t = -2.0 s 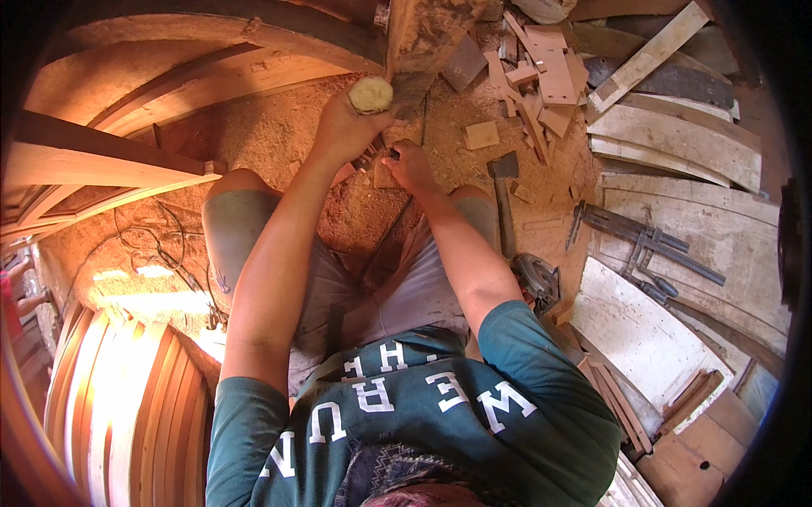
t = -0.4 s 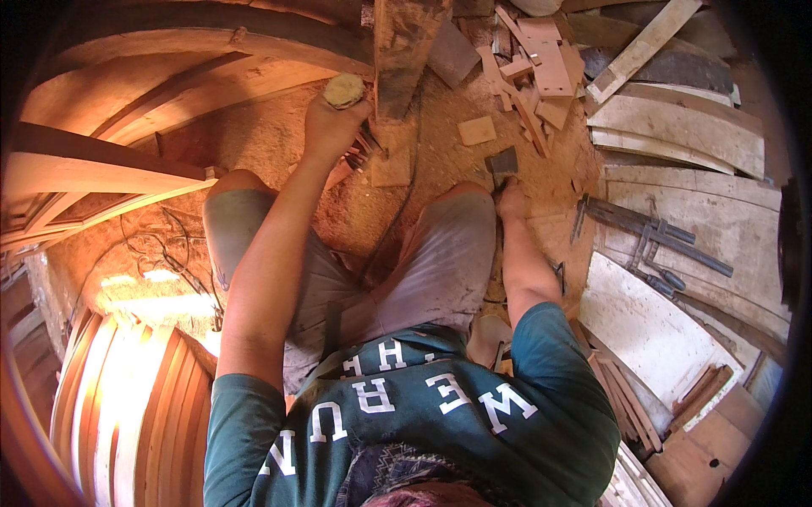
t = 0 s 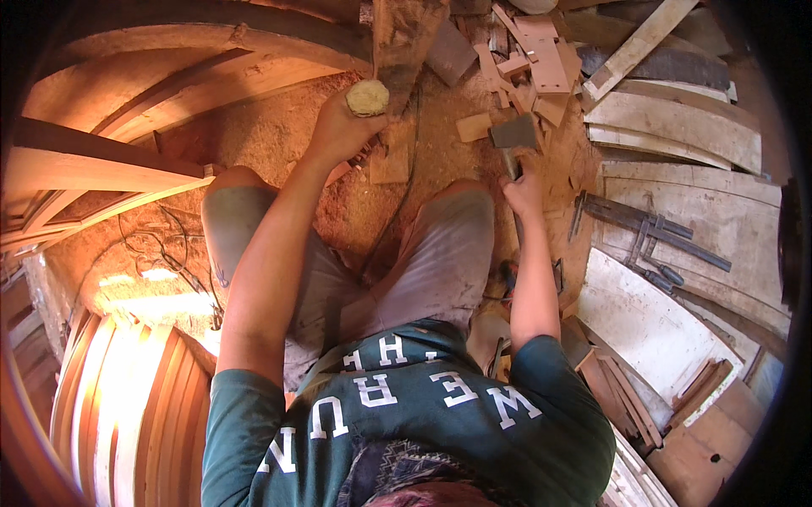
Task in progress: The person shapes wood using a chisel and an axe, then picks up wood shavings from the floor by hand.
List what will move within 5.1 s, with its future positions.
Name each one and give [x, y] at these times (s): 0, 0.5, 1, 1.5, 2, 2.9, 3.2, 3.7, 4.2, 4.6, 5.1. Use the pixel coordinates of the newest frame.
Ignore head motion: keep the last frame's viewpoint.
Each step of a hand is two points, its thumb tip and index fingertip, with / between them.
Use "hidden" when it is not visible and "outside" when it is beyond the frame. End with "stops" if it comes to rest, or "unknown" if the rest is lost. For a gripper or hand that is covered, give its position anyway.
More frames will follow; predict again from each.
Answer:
wide chisel with round wooden handle: [368, 106] [382, 114] [381, 113] [375, 107] [320, 105] [408, 206] [444, 167] [452, 147] hidden hidden hidden
small steel axe: [513, 157] [518, 137] [479, 116] [488, 142] [506, 188] stops
left hand: [390, 117]/[385, 99] [394, 127]/[394, 105] [395, 124]/[394, 100] [392, 118]/[385, 94] [346, 116]/[332, 84] [392, 206]/[416, 166] [232, 189]/[210, 140] [174, 329]/[145, 286] [264, 293]/[266, 263] [206, 337]/[207, 295] [172, 357]/[163, 309]
right hand: [501, 176]/[513, 160] [450, 144]/[456, 115] [446, 150]/[460, 137] [479, 161]/[490, 149] [398, 148]/[408, 142] [421, 158]/[406, 152] [439, 174]/[452, 163] [454, 159]/[469, 148] [285, 133]/[282, 119] [205, 123]/[197, 115] [218, 128]/[210, 120]

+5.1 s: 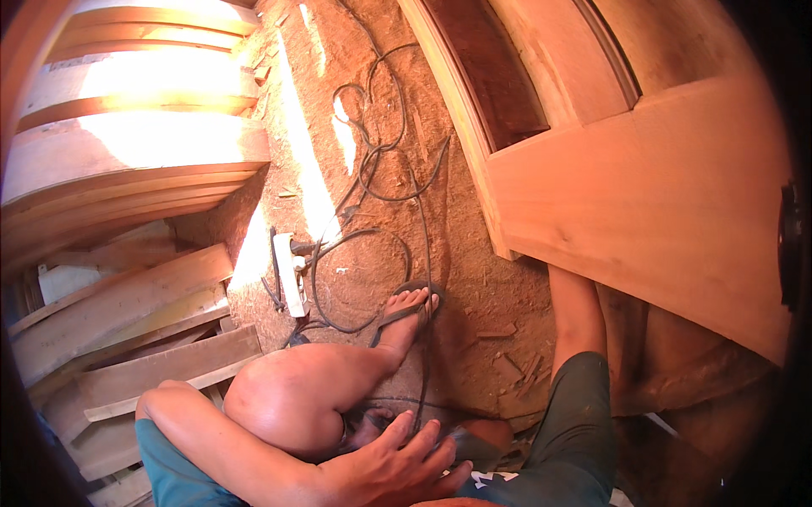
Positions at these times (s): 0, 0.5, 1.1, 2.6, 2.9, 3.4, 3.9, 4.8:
thin wooden peg: hidden hidden [538, 280] [469, 340] [482, 308] hidden hidden [532, 376]
left hand: [384, 484]/[453, 463] [418, 475]/[460, 456] [443, 486]/[482, 459] [505, 413]/[529, 373] [486, 441]/[508, 415] [471, 488]/[484, 472] [485, 466]/[495, 445] [510, 464]/[544, 437]
right hand: [535, 201]/[542, 185] [520, 241]/[528, 225] [545, 280]/[543, 270] [466, 345]/[468, 336] [478, 310]/[482, 302] [546, 272]/[548, 263] [524, 141]/[524, 111] [528, 378]/[535, 375]

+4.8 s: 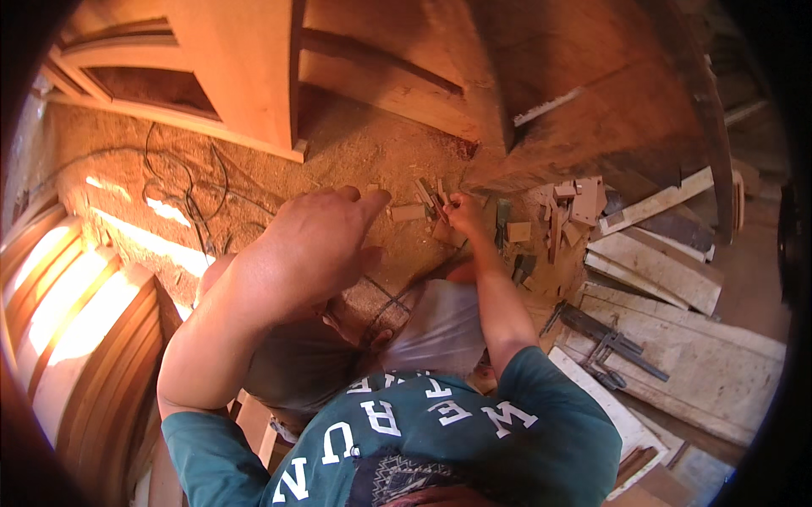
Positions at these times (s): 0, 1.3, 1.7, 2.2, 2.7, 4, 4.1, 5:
wide chisel with round wooden handle: [501, 226] [501, 226] [501, 226] [501, 226] [499, 230] [494, 264] [485, 242] [472, 168]
small rectangular wood block: [407, 213] hidden [450, 211] [485, 239] [464, 218] hidden hidden [465, 212]
thin wooden peg: [443, 199] [423, 202] [415, 207] [415, 207] [415, 207] [415, 207] [415, 207] hidden
left hand: [370, 257]/[371, 210] [384, 274]/[383, 226] [367, 251]/[364, 205] [459, 251]/[467, 213] [459, 219]/[459, 209] [501, 267]/[517, 249] [492, 248]/[498, 231] [503, 181]/[491, 177]
right hand: [442, 204]/[448, 197] [426, 215]/[438, 209] [445, 226]/[452, 219] [467, 244]/[479, 229] [491, 256]/[504, 247] [508, 264]/[504, 258] [506, 239]/[502, 235] [453, 216]/[459, 203]

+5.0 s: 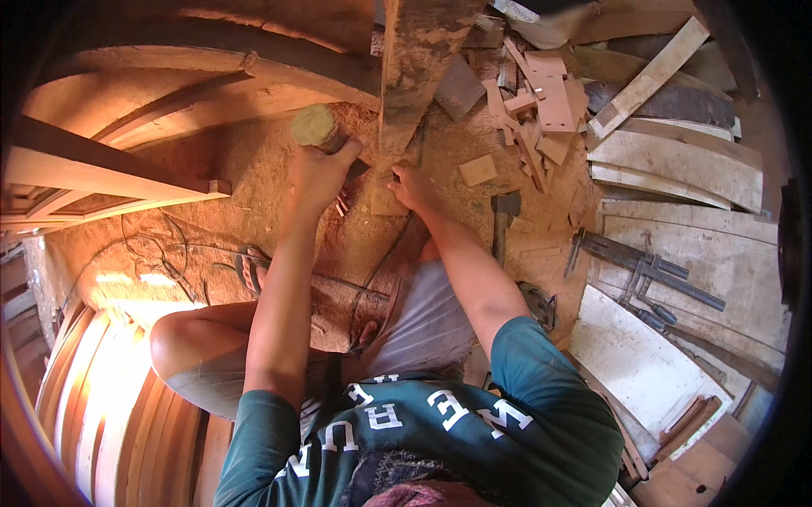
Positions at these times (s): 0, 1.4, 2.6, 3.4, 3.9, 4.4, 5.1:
wide chisel with round wooden handle: [330, 139] [371, 125] [330, 132] [365, 137] [371, 137] [376, 139] [377, 144]
left hand: [360, 136]/[351, 138] [391, 128]/[371, 115] [351, 118]/[336, 111] [388, 140]/[378, 132] [393, 142]/[381, 130] [401, 147]/[387, 133] [398, 150]/[386, 136]
right hand: [388, 185]/[393, 167] [401, 182]/[411, 169] [399, 187]/[398, 171] [397, 187]/[400, 172] [398, 185]/[401, 169] [494, 216]/[505, 206] [500, 236]/[511, 226]

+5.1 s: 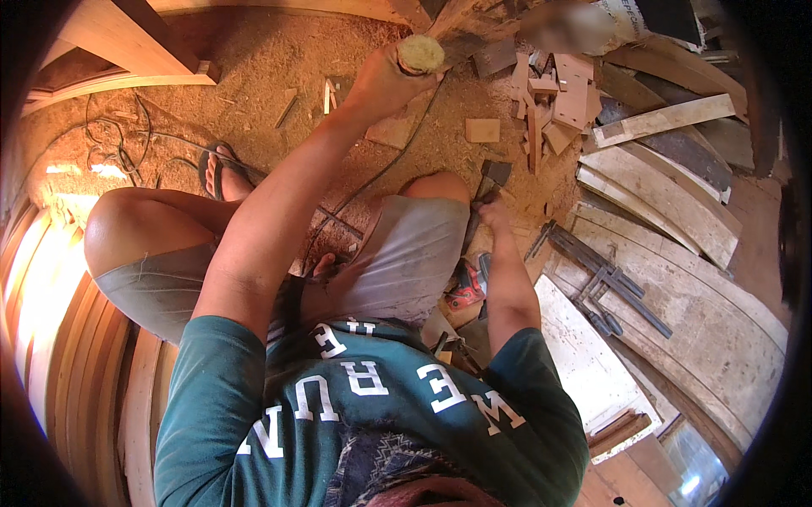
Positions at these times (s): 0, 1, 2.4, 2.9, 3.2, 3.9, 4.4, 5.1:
wide chisel with round wooden handle: [417, 63] [415, 70] [342, 52] [375, 60] [378, 63] [384, 62] [386, 64] [395, 59]
small steel axe: [487, 190] [636, 192] [483, 160] [483, 160] [483, 160] [483, 160] [480, 161] [509, 161]
small split piece of wood: hidden hidden [410, 107] [396, 107] stops
left hand: [440, 77]/[430, 61] [437, 84]/[430, 72] [373, 48]/[365, 46] [405, 62]/[399, 57] [407, 65]/[400, 63] [411, 68]/[403, 62] [411, 67]/[406, 63] [417, 68]/[409, 61]
right hand: [478, 205]/[490, 198] [512, 129]/[522, 120] [389, 117]/[409, 105] [377, 121]/[397, 110] [376, 121]/[395, 109] [377, 121]/[396, 107] [469, 155]/[484, 151] [481, 177]/[493, 171]

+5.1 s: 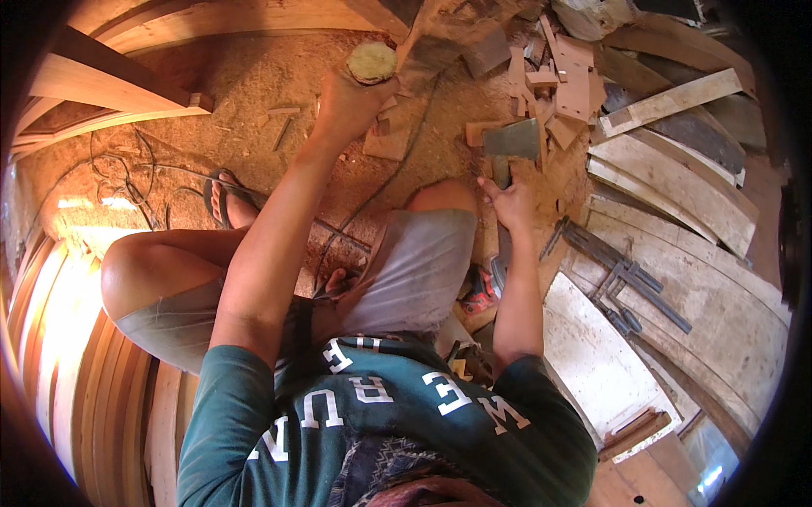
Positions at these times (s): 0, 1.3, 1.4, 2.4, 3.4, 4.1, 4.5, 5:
wide chisel with round wooden handle: [373, 74] [377, 96] [370, 91] [259, 73] [316, 72] [361, 76] [372, 75] [387, 75]
small steel axe: [505, 165] [454, 128] [468, 134] [479, 158] stops
small split piece of wood: [383, 127] hidden hidden [365, 116] [384, 136] [385, 131] [387, 131] hidden
left hand: [397, 80]/[389, 73] [396, 103]/[389, 89] [392, 97]/[384, 85] [282, 57]/[276, 55] [344, 63]/[338, 54] [385, 76]/[380, 70] [395, 80]/[389, 66] [408, 88]/[403, 64]
right hand: [481, 181]/[494, 172] [447, 159]/[459, 143] [461, 160]/[476, 145] [359, 121]/[365, 116] [386, 139]/[389, 125] [380, 134]/[391, 129] [383, 132]/[394, 127] [477, 169]/[488, 159]

